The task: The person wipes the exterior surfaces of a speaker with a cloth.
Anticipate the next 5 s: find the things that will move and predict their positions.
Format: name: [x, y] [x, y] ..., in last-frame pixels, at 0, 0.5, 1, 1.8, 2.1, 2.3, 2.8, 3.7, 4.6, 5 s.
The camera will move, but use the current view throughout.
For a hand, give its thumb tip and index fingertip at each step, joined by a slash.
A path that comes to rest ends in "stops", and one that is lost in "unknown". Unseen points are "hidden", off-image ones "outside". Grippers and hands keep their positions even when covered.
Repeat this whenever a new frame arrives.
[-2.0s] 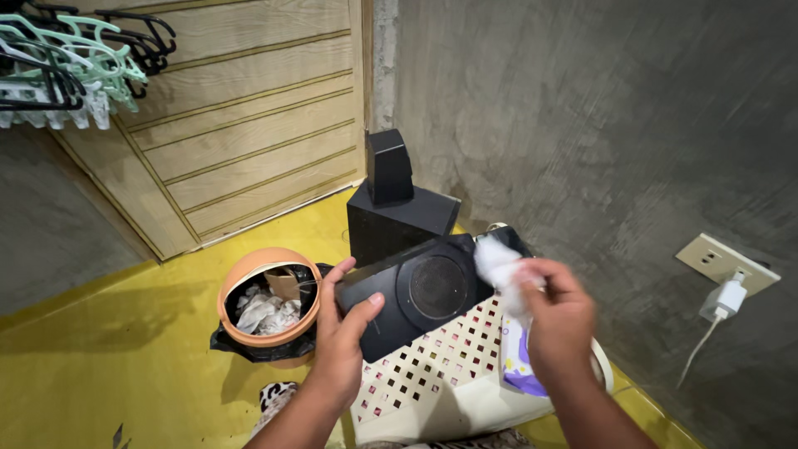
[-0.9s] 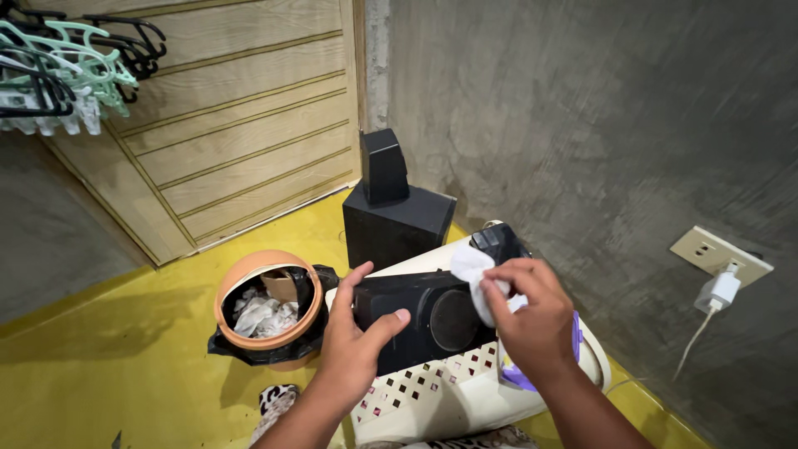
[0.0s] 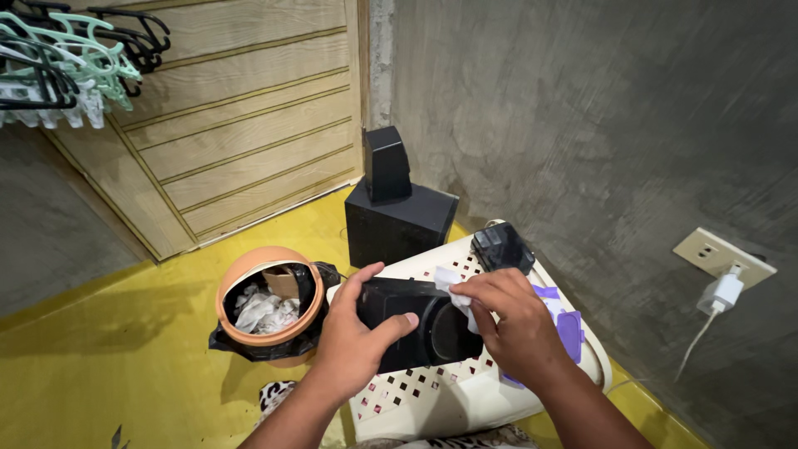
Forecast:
small black speaker: [421, 324] [419, 324] [415, 322] [418, 323] [417, 322] [415, 321] [417, 324] [405, 353] [405, 331] [398, 309]
white wet wipe: [454, 289] [459, 286] [461, 291] [469, 297] [471, 301] [470, 309] [465, 324] [441, 360] [447, 338] [442, 334]
left hand: [410, 320]/[383, 268] [407, 314]/[372, 264] [402, 311]/[367, 265] [409, 317]/[368, 264] [408, 312]/[363, 260] [405, 314]/[363, 261] [407, 314]/[386, 268] [399, 326]/[383, 293] [397, 318]/[374, 274] [391, 305]/[363, 257]
right hand: [472, 304]/[458, 291] [470, 305]/[466, 293] [469, 306]/[465, 294] [466, 307]/[466, 296] [469, 301]/[469, 283] [465, 301]/[471, 293] [465, 305]/[470, 301] [437, 342]/[435, 331] [448, 320]/[450, 315] [450, 324]/[457, 329]

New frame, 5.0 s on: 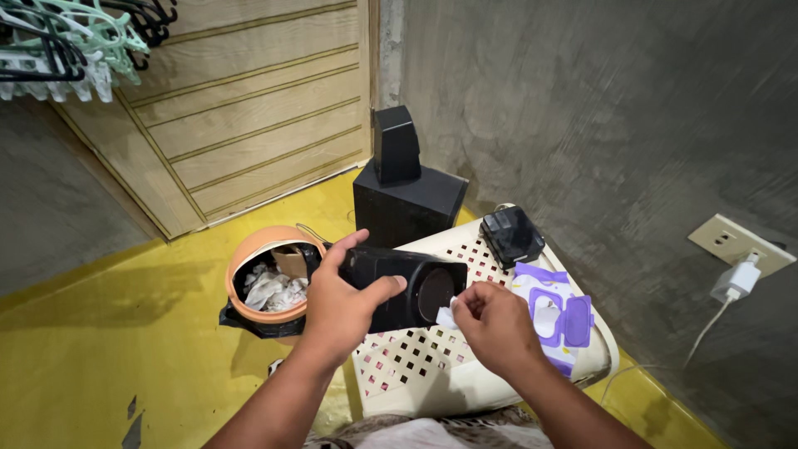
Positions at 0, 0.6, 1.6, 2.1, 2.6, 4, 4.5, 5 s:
small black speaker: [404, 288] [406, 276] [423, 283] [400, 262] [408, 266] [427, 315] [416, 290] [395, 268]
white wet wipe: [448, 314] [454, 314] [515, 267] [516, 272] [500, 248] [451, 292] [499, 245] [453, 297]
left hand: [398, 283]/[370, 235] [419, 295]/[371, 242] [402, 285]/[376, 244] [358, 259]/[348, 233] [367, 261]/[352, 234] [428, 301]/[402, 265] [386, 273]/[370, 243] [360, 254]/[343, 237]
right hand: [456, 305]/[463, 310] [459, 307]/[455, 318] [527, 266]/[514, 254] [534, 266]/[519, 253] [508, 269]/[520, 243] [457, 290]/[459, 285] [507, 253]/[507, 245] [459, 310]/[455, 300]

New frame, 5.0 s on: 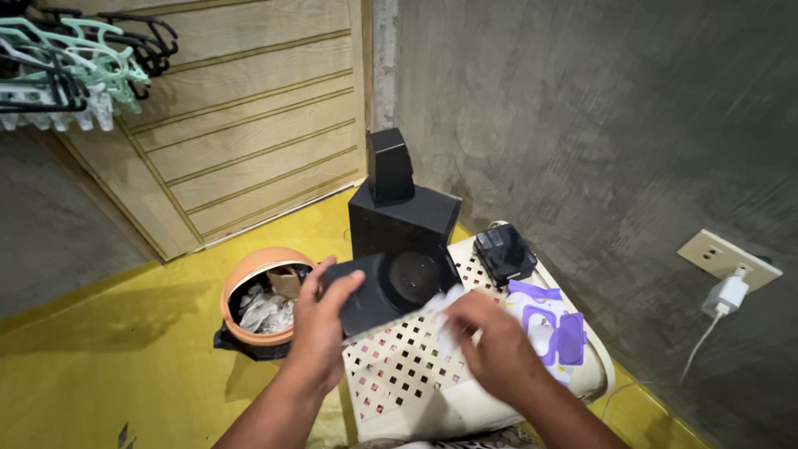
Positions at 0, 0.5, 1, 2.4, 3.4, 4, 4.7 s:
small black speaker: [389, 287] [402, 293] [405, 301] [406, 316] [393, 296] [399, 327] [411, 299]
white wet wipe: [446, 314] [468, 266] [416, 311] [421, 308] [402, 317] [427, 302] [397, 309]
left hand: [355, 274]/[338, 256] [363, 280]/[370, 275] [379, 288]/[367, 282] [410, 303]/[369, 275] [378, 283]/[349, 267] [417, 311]/[383, 281] [381, 284]/[363, 269]
right hand: [452, 328]/[449, 317] [478, 286]/[480, 263] [423, 340]/[413, 316] [411, 350]/[424, 297] [387, 378]/[406, 313] [408, 335]/[433, 275] [385, 370]/[400, 299]

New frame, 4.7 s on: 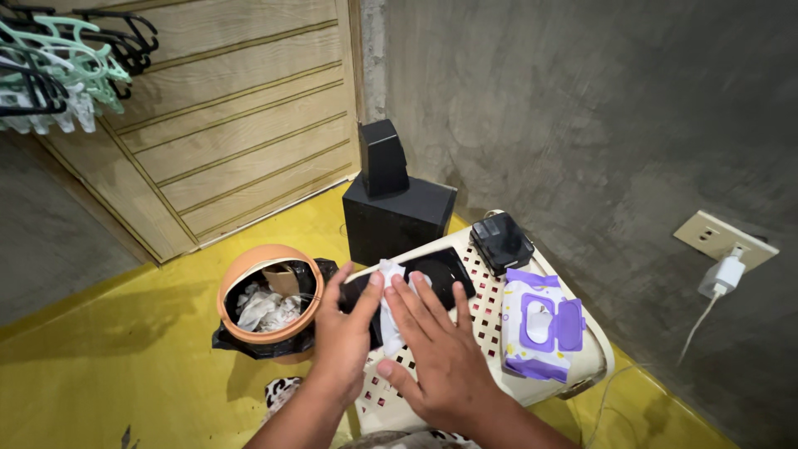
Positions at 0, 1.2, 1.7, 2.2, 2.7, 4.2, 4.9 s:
small black speaker: [407, 293] [411, 282] [400, 277] [428, 321] [417, 287] [377, 283] [376, 280]
white wet wipe: [393, 303] [382, 317] [459, 264] [470, 288] [512, 283] [473, 300] [455, 275]
left hand: [376, 278]/[357, 264] [347, 273]/[362, 267] [342, 267]/[357, 263] [398, 300]/[382, 262] [350, 276]/[362, 266] [369, 274]/[371, 276] [373, 277]/[362, 270]
right hand: [382, 365]/[395, 293] [393, 353]/[378, 324] [464, 299]/[467, 253] [476, 277]/[469, 270] [522, 255]/[499, 264] [489, 293]/[453, 273] [468, 279]/[468, 264]

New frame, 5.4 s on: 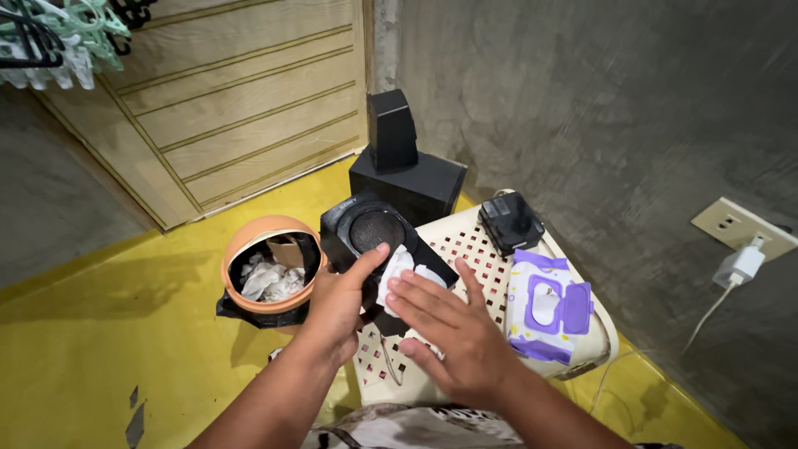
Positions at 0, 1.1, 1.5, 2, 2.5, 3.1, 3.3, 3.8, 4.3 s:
small black speaker: [382, 256] [381, 263] [423, 240] [417, 251] [393, 250] [415, 298] [425, 323] [399, 281] [385, 247]
white wet wipe: [401, 277] [433, 256] [452, 254] [473, 251] [492, 248] [444, 262] [465, 253] [409, 309] [447, 260]
left hand: [383, 248]/[374, 243] [382, 247]/[367, 237] [353, 230]/[371, 228] [389, 254]/[373, 231] [372, 247]/[358, 242] [393, 272]/[399, 264] [406, 285]/[413, 281] [378, 252]/[389, 261] [367, 247]/[365, 244]
right hand: [405, 343]/[392, 303] [417, 327]/[435, 256] [490, 265]/[471, 256] [495, 266]/[470, 244] [523, 254]/[506, 237] [451, 322]/[441, 261] [474, 293]/[465, 236] [424, 391]/[404, 313] [435, 317]/[446, 251]

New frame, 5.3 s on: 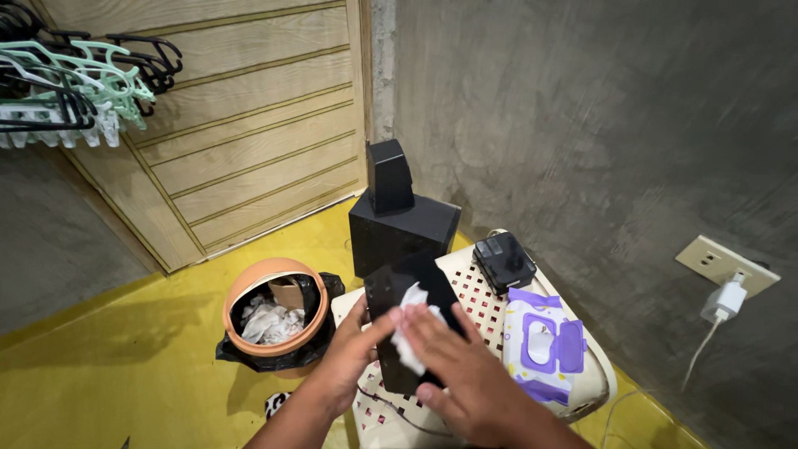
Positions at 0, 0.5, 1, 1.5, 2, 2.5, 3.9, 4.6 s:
small black speaker: [411, 312] [421, 314] [432, 359] [404, 295] [390, 267] [415, 280] [399, 291] [415, 310]
white wet wipe: [413, 324] [414, 314] [444, 290] [436, 305] [475, 306] hidden [393, 359] [400, 350]
left hand: [393, 313]/[389, 293] [421, 367]/[375, 275] [430, 390]/[396, 286] [387, 329]/[342, 260] [356, 290]/[327, 255] [379, 303]/[372, 269] [369, 288]/[380, 281] [384, 304]/[401, 297]
right hand: [420, 387]/[405, 319] [427, 391]/[408, 317] [449, 335]/[449, 273] [445, 364]/[436, 305] [484, 305]/[466, 302] [499, 300]/[461, 294] [404, 427]/[393, 365] [416, 427]/[395, 353]

